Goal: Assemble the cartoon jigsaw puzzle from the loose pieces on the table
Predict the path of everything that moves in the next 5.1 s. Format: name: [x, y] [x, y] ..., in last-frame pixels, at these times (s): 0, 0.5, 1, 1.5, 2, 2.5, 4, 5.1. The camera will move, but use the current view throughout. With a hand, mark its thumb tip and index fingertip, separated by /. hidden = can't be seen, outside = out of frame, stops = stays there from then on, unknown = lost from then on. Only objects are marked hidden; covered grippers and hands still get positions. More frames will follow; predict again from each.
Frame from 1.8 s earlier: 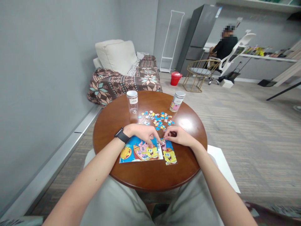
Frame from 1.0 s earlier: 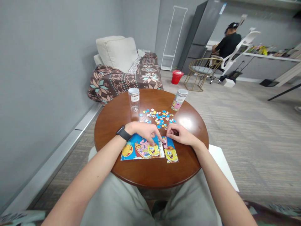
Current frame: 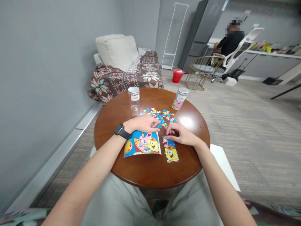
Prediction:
left hand: [159, 131]/[151, 129] [160, 137]/[151, 130] [159, 130]/[150, 129] [156, 128]/[150, 129] [155, 123]/[150, 125] [152, 118]/[152, 118] [151, 123]/[148, 119] [150, 123]/[151, 124]
right hand: [166, 139]/[167, 137] [166, 144]/[167, 138] [167, 132]/[165, 135] [167, 132]/[165, 135] [172, 123]/[170, 127] [177, 122]/[174, 120] [170, 126]/[166, 128] [170, 125]/[167, 126]

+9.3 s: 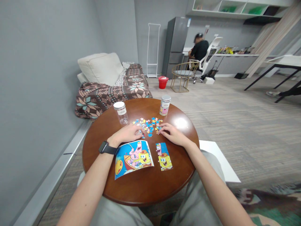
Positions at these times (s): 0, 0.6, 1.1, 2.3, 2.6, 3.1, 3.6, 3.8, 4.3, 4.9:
left hand: [143, 135]/[145, 136] [143, 135]/[145, 136] [143, 135]/[145, 136] [142, 134]/[144, 136] [142, 133]/[144, 136] [142, 133]/[143, 135] [131, 125]/[133, 124] [129, 126]/[131, 124] [131, 129]/[134, 126] [126, 126]/[128, 126]
right hand: [161, 132]/[159, 134] [161, 132]/[159, 134] [161, 132]/[159, 134] [161, 132]/[159, 134] [161, 132]/[159, 134] [162, 132]/[159, 128] [164, 130]/[161, 127] stops

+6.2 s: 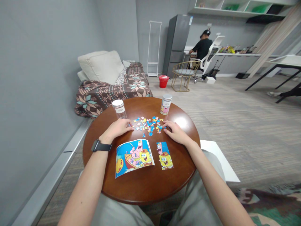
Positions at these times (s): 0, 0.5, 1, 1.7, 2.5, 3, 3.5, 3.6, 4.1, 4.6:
left hand: [134, 128]/[131, 128] [134, 126]/[135, 124] [137, 127]/[138, 128] [137, 128]/[139, 128] [140, 125]/[141, 125] [142, 127]/[144, 127] [142, 127]/[145, 127] [142, 128]/[144, 128] [139, 127]/[141, 128] [140, 128]/[139, 129]

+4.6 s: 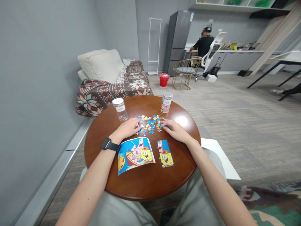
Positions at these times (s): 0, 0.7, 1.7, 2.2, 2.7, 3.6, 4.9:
left hand: [141, 126]/[139, 127] [148, 130]/[150, 130] [146, 127]/[148, 125] [146, 128]/[148, 126] [142, 123]/[141, 124] [139, 124]/[137, 124] [136, 120]/[137, 122]

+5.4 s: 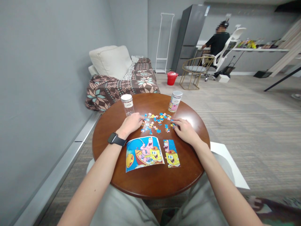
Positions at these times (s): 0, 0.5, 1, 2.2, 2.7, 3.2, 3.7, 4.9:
left hand: [141, 120]/[144, 121] [142, 121]/[145, 121] [151, 130]/[152, 128] [152, 127]/[155, 124] [147, 128]/[148, 127] [147, 125]/[149, 126] [148, 125]/[146, 128] [157, 127]/[159, 126]
right hand: [174, 126]/[170, 123] [176, 125]/[168, 122] [178, 126]/[170, 125] [178, 128]/[168, 124] [176, 129]/[166, 126] [175, 129]/[166, 129] [176, 129]/[166, 126] [174, 128]/[165, 126]

